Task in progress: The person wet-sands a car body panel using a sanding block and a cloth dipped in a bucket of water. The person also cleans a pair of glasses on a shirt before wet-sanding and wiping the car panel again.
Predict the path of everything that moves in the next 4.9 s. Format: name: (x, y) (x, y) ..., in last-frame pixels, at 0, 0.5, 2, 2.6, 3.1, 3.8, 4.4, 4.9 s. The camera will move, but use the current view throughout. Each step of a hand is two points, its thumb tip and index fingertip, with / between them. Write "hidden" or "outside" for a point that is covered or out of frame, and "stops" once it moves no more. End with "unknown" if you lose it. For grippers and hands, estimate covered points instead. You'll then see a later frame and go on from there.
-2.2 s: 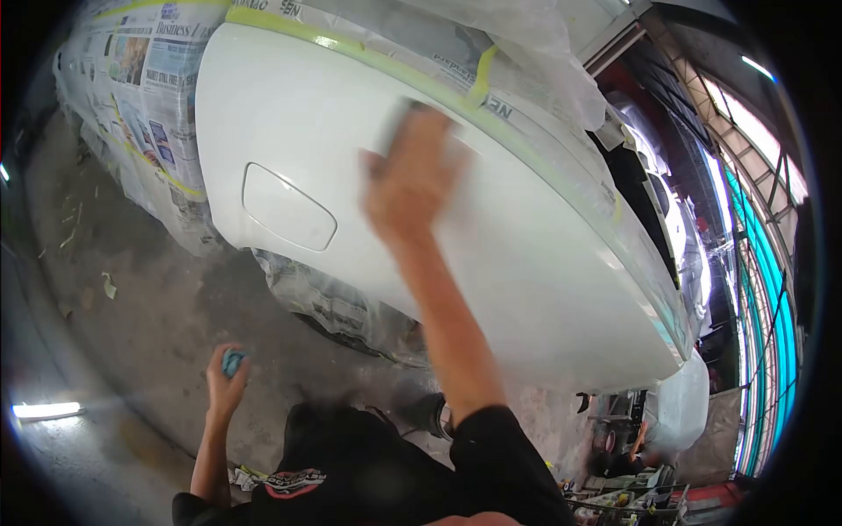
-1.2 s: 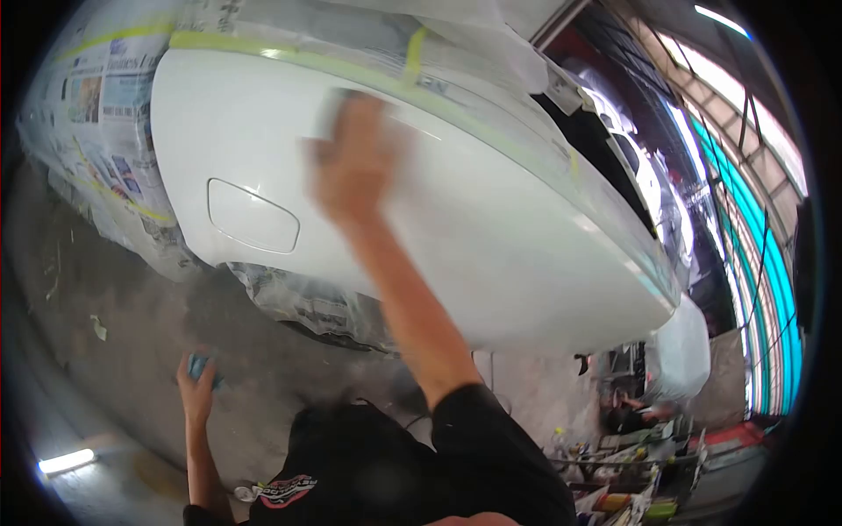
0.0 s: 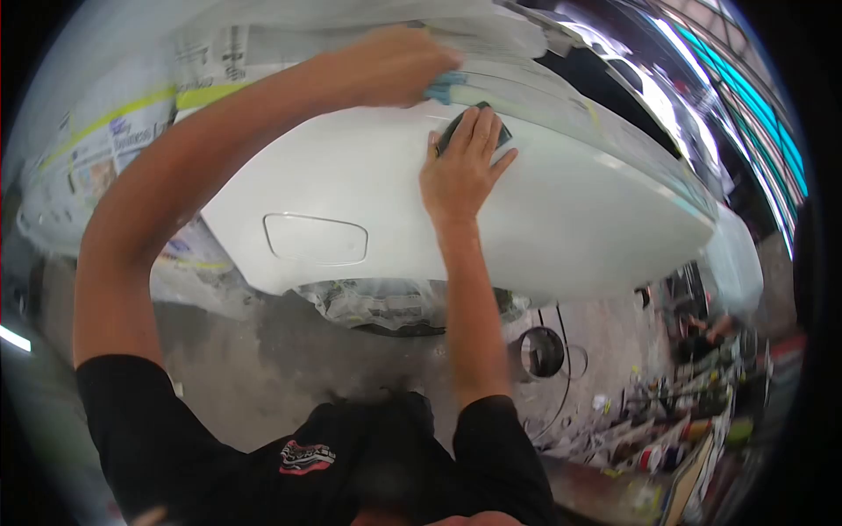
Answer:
dark sandpaper-wrapped sanding block: (474, 133) (337, 132) (496, 148) (348, 123) (303, 124) (432, 121) (559, 165) (547, 160)
blue cloth: (443, 87) (251, 187) stops
left hand: (418, 88)/(428, 75) (271, 179)/(256, 167) (266, 174)/(248, 163) stops
right hand: (437, 139)/(477, 112) (337, 158)/(333, 114) (466, 130)/(474, 111) (315, 136)/(317, 108) (277, 132)/(279, 103) (386, 124)/(387, 104) (521, 142)/(531, 124) (499, 144)/(511, 124)

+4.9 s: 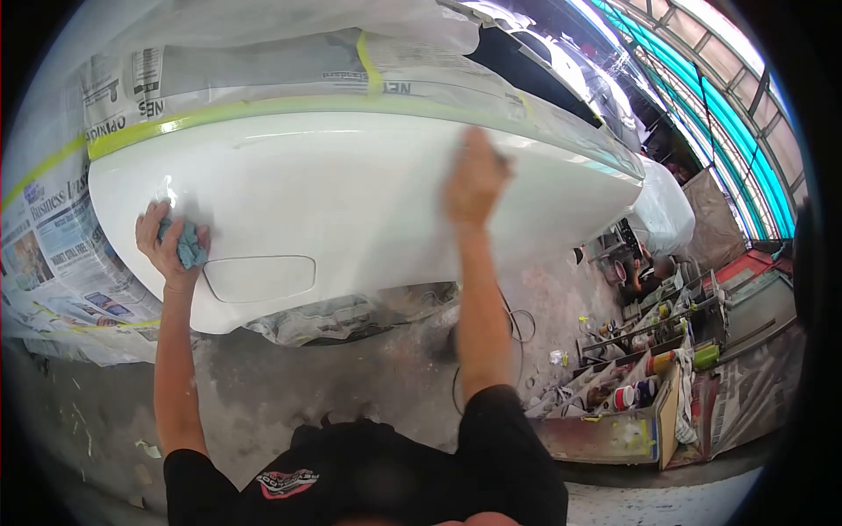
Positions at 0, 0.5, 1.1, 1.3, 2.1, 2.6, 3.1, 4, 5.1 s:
dark sandpaper-wrapped sanding block: (492, 162) (508, 161) (465, 166) (274, 174) (414, 167) (438, 160) (325, 149) (353, 160) (472, 174)
blue cloth: (184, 243) (185, 243) (185, 243) (185, 244) (186, 243) (186, 243) (189, 241) (164, 245) (165, 245)
left hand: (198, 221)/(177, 217) (197, 221)/(177, 217) (198, 222)/(178, 219) (201, 222)/(179, 221) (201, 222)/(178, 219) (204, 224)/(181, 223) (208, 226)/(186, 222) (179, 222)/(144, 228) (176, 221)/(145, 228)
right hand: (442, 150)/(452, 129) (477, 146)/(480, 136) (397, 151)/(408, 128) (235, 184)/(239, 153) (353, 148)/(357, 125) (385, 143)/(389, 123) (268, 158)/(261, 132) (300, 160)/(298, 131) (430, 145)/(443, 127)

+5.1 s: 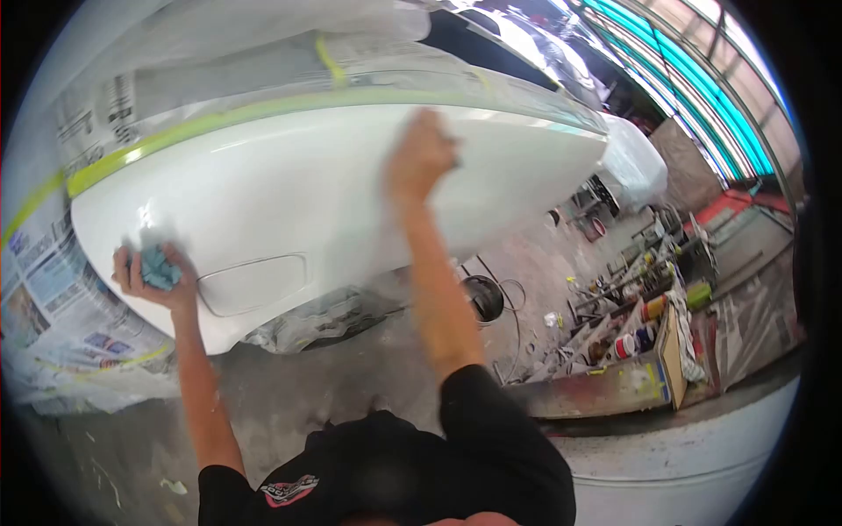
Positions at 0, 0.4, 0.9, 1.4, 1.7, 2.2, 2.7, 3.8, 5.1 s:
dark sandpaper-wrapped sanding block: (441, 150) (501, 149) (486, 359) (469, 436) (500, 343) (521, 311) (494, 305) (516, 288) (547, 310)
blue cloth: (158, 267) (158, 268) (155, 297) (389, 368) (494, 345) (523, 323) (479, 310) (499, 273) (584, 141)
left hand: (164, 242)/(136, 253) (164, 240)/(138, 252) (168, 281)/(138, 278) (403, 363)/(392, 360) (505, 344)/(495, 346) (530, 309)/(526, 316) (481, 312)/(475, 302) (495, 265)/(494, 268) (582, 155)/(595, 143)
right hand: (397, 129)/(406, 111) (469, 129)/(475, 112) (449, 418)/(449, 416) (478, 423)/(473, 426) (506, 335)/(499, 339) (529, 313)/(516, 316) (492, 307)/(496, 301) (524, 286)/(515, 286) (552, 301)/(546, 308)

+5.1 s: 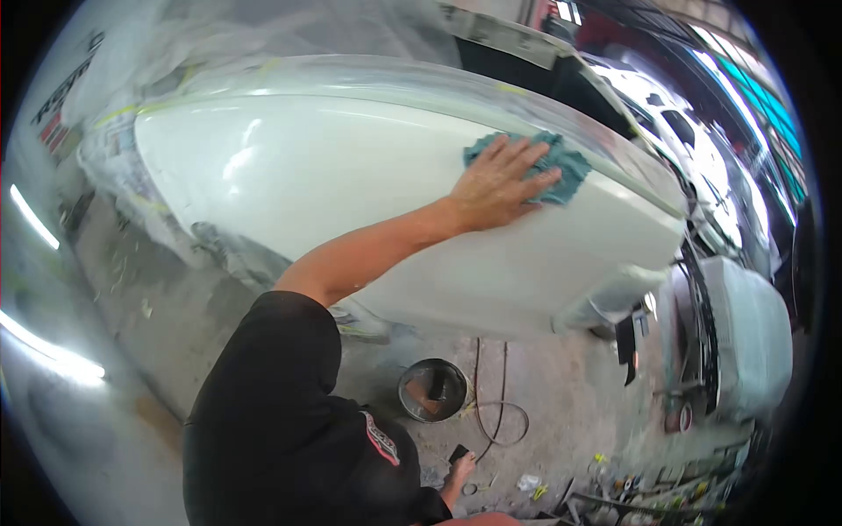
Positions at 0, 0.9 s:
dark sandpaper-wrapped sanding block: (459, 455) (443, 417)
blue cloth: (529, 167) (340, 140)
left hand: (533, 204)/(556, 174) (349, 168)/(362, 143)
right hand: (473, 450)/(463, 453) (458, 419)/(451, 417)

